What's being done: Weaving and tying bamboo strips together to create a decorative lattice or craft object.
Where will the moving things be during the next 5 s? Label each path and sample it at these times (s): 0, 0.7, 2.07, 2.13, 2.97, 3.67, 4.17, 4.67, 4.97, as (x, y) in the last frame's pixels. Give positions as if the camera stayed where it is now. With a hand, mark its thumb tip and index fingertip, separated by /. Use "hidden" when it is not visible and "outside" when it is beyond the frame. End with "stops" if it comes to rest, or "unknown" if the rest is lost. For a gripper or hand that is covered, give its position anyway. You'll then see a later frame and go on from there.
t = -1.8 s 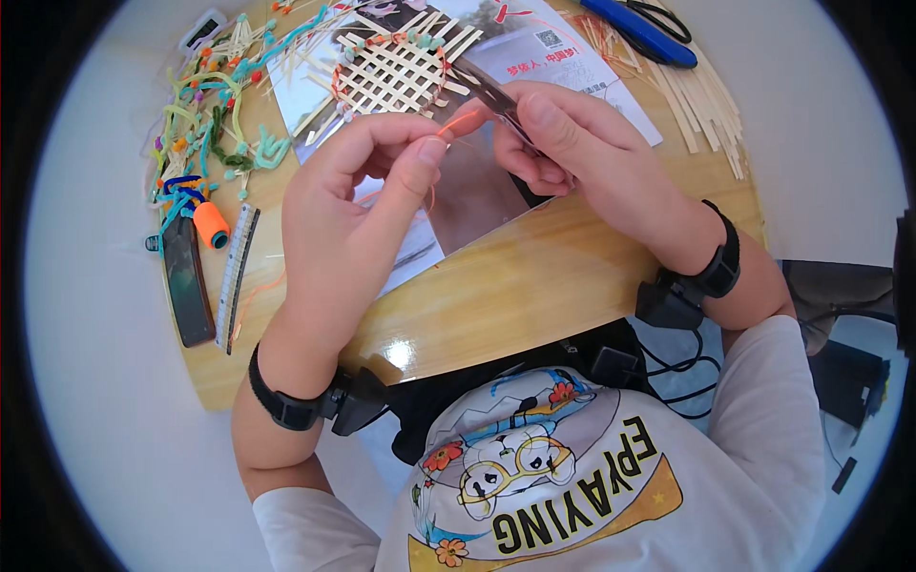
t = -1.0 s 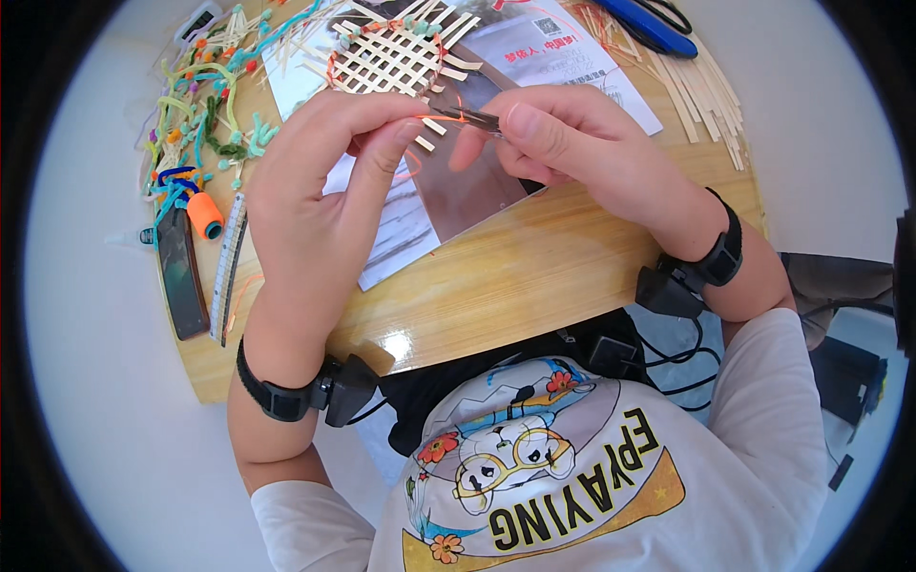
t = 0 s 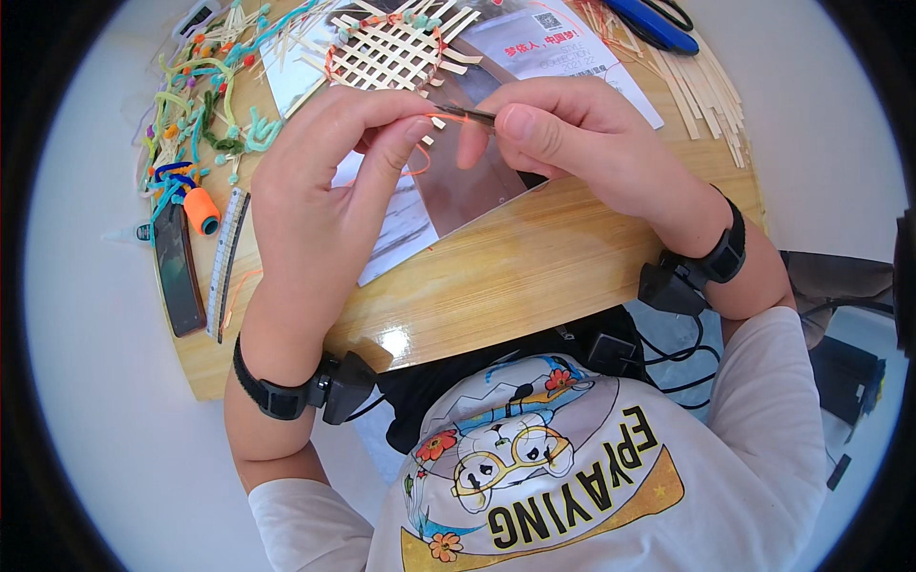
metal thread snips: (484, 119) (594, 18) hidden hidden (621, 27) stops
length of orange thread: hidden (415, 155) (445, 91) (441, 77) (499, 80) (539, 107) (563, 178) (585, 171) (587, 163)
right hand: (498, 125)/(476, 174) (598, 28)/(592, 11) outside outside outside unknown

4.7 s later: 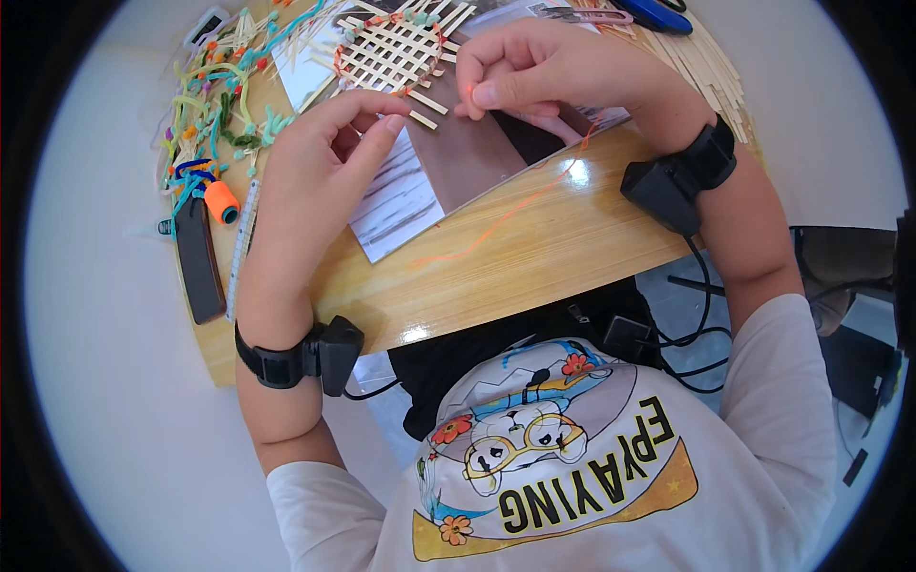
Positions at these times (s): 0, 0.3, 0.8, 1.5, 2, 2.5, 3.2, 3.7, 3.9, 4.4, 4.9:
length of orange thread: (578, 152) (583, 145) (591, 133) (582, 143) (572, 157) (580, 150) (582, 149) (551, 177) (551, 176) (559, 168) (561, 174)
left hand: (396, 123)/(395, 114) (400, 127)/(399, 118) (378, 114)/(380, 103) (384, 57)/(381, 34) (418, 98)/(418, 78) (385, 72)/(381, 63) (424, 92)/(410, 62) (452, 100)/(439, 74) (450, 101)/(440, 82) (418, 83)/(417, 73) (409, 73)/(409, 64)
right hand: (478, 106)/(475, 117) (497, 80)/(497, 91) (511, 4)/(512, 14) (459, 43)/(445, 55) (431, 95)/(431, 105) (433, 87)/(428, 95) (436, 68)/(419, 79) (431, 52)/(403, 71) (437, 49)/(407, 72) (436, 58)/(411, 61) (438, 82)/(423, 77)

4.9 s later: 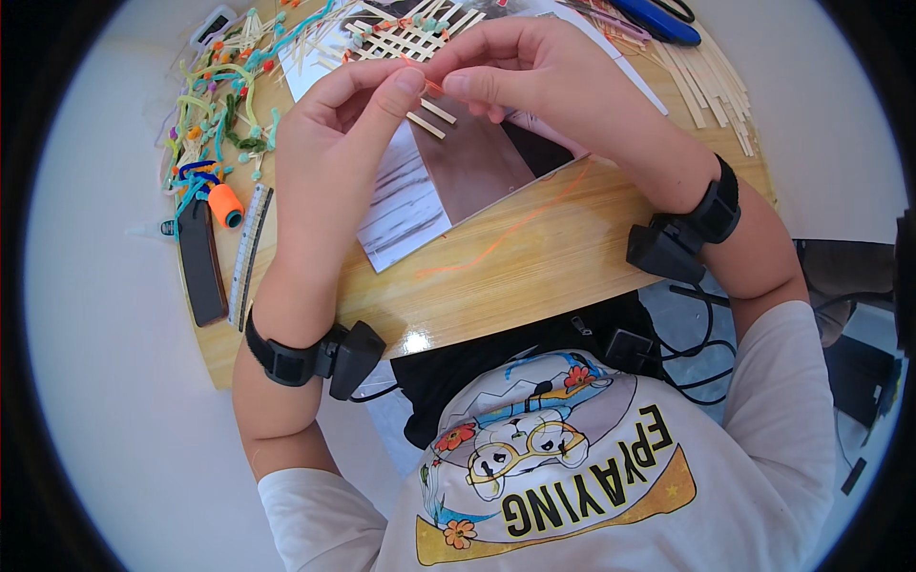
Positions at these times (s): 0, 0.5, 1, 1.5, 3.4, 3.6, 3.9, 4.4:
length of orange thread: (570, 186) (569, 186) (570, 187) (565, 190) (514, 145) (523, 146) (526, 144) (516, 224)
left hand: (417, 80)/(417, 70) (428, 94)/(416, 72) (433, 89)/(424, 76) (425, 94)/(421, 98) (301, 60)/(330, 71) (302, 61)/(329, 70) (304, 59)/(336, 68) (333, 65)/(365, 70)
right hand: (447, 90)/(431, 85) (441, 88)/(433, 87) (442, 89)/(434, 89) (445, 100)/(442, 91) outside outside (481, 8)/(466, 8) (425, 160)/(399, 130)

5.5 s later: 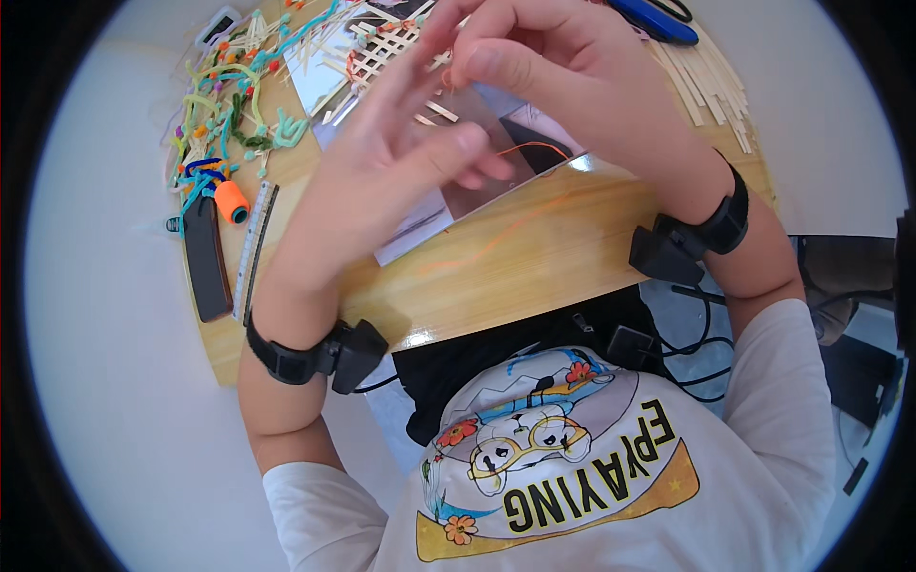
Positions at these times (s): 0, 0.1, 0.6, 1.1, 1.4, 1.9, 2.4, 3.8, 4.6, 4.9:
length of orange thread: (527, 146) (524, 147) (333, 79) (522, 188) (496, 36) (461, 87) (441, 81) (465, 94) (500, 126) (489, 194)
left hand: (458, 106)/(448, 52) (490, 123)/(502, 70) (237, 129)/(278, 151) (225, 463)/(249, 430) (414, 63)/(416, 33) (453, 112)/(443, 77) (401, 86)/(394, 77) (84, 154)/(97, 140) (254, 64)/(261, 51) (215, 61)/(229, 52)
right hand: (467, 63)/(455, 64) (468, 38)/(453, 60) outside unknown

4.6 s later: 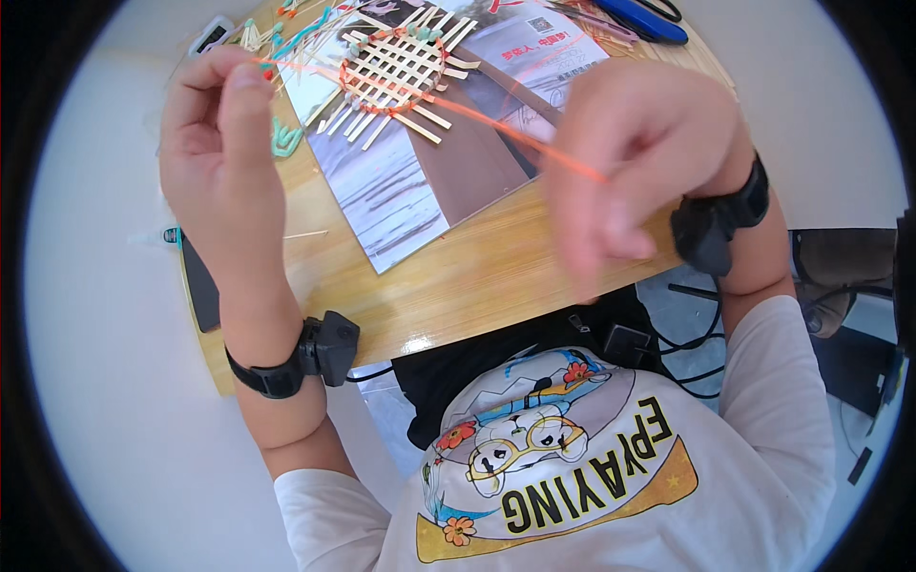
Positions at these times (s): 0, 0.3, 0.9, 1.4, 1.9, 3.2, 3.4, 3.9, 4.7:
length of orange thread: (484, 120) (480, 193) (486, 184) (528, 169) (532, 176) (517, 165) (515, 154) (522, 161) (522, 168)
round woven bamboo lattice: (392, 71) (392, 71) (392, 71) (392, 71) (391, 69) (432, 49) (409, 30) (420, 41) (376, 21)
left hand: (245, 71)/(252, 60) (208, 70)/(221, 61) (405, 108)/(393, 96) (407, 109)/(395, 101) (391, 110)/(385, 95) (397, 109)/(387, 77) (386, 101)/(374, 75) (387, 101)/(363, 78) (377, 108)/(376, 89)
right hand: (623, 254)/(585, 276) (619, 172)/(555, 145) (425, 112)/(399, 113) (436, 86)/(428, 105) (447, 50)/(444, 66) (447, 92)/(433, 88) (467, 62)/(451, 54) (455, 71)/(444, 67) (448, 68)/(436, 91)

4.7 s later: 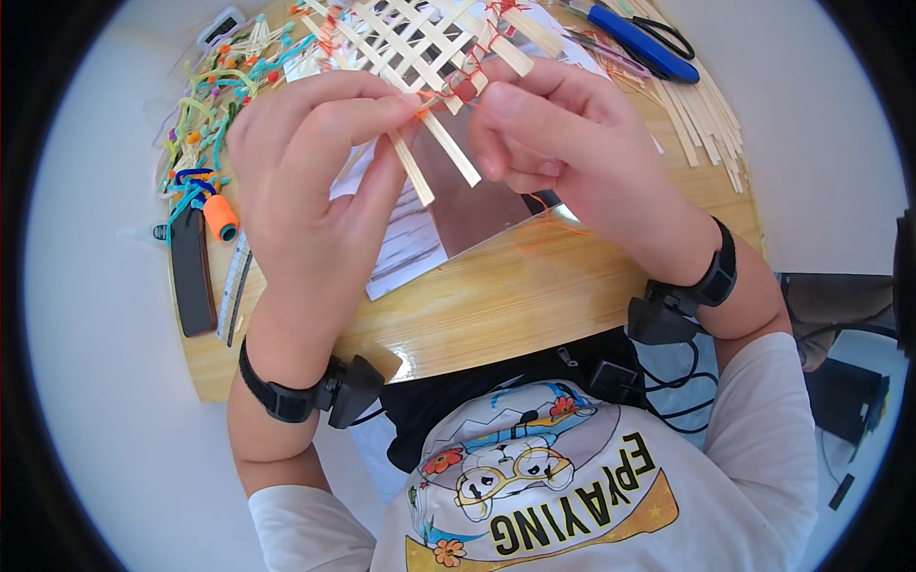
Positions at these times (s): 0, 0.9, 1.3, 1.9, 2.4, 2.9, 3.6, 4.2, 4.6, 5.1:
length of orange thread: (544, 214) (543, 217) (545, 219) (567, 198) (543, 189) (473, 84) (470, 65) (464, 119) (448, 154) (440, 156)
round woven bamboo lattice: (408, 36) (402, 73) (403, 93) (420, 138) stops
left hand: (396, 129)/(400, 111) (408, 141)/(412, 123) (421, 151)/(413, 140) (431, 179)/(422, 170) (431, 181)/(423, 170) (431, 184)/(422, 173) (432, 180)/(426, 172) (431, 182)/(425, 173) (431, 179)/(423, 169) (428, 174)/(417, 170)
right hand: (482, 100)/(462, 120) (455, 115)/(488, 159) (444, 132)/(474, 166) (511, 153)/(515, 159) (480, 100)/(464, 90) outside (467, 108)/(489, 104) (464, 98)/(466, 95) (463, 146)/(457, 148) (455, 153)/(446, 145)

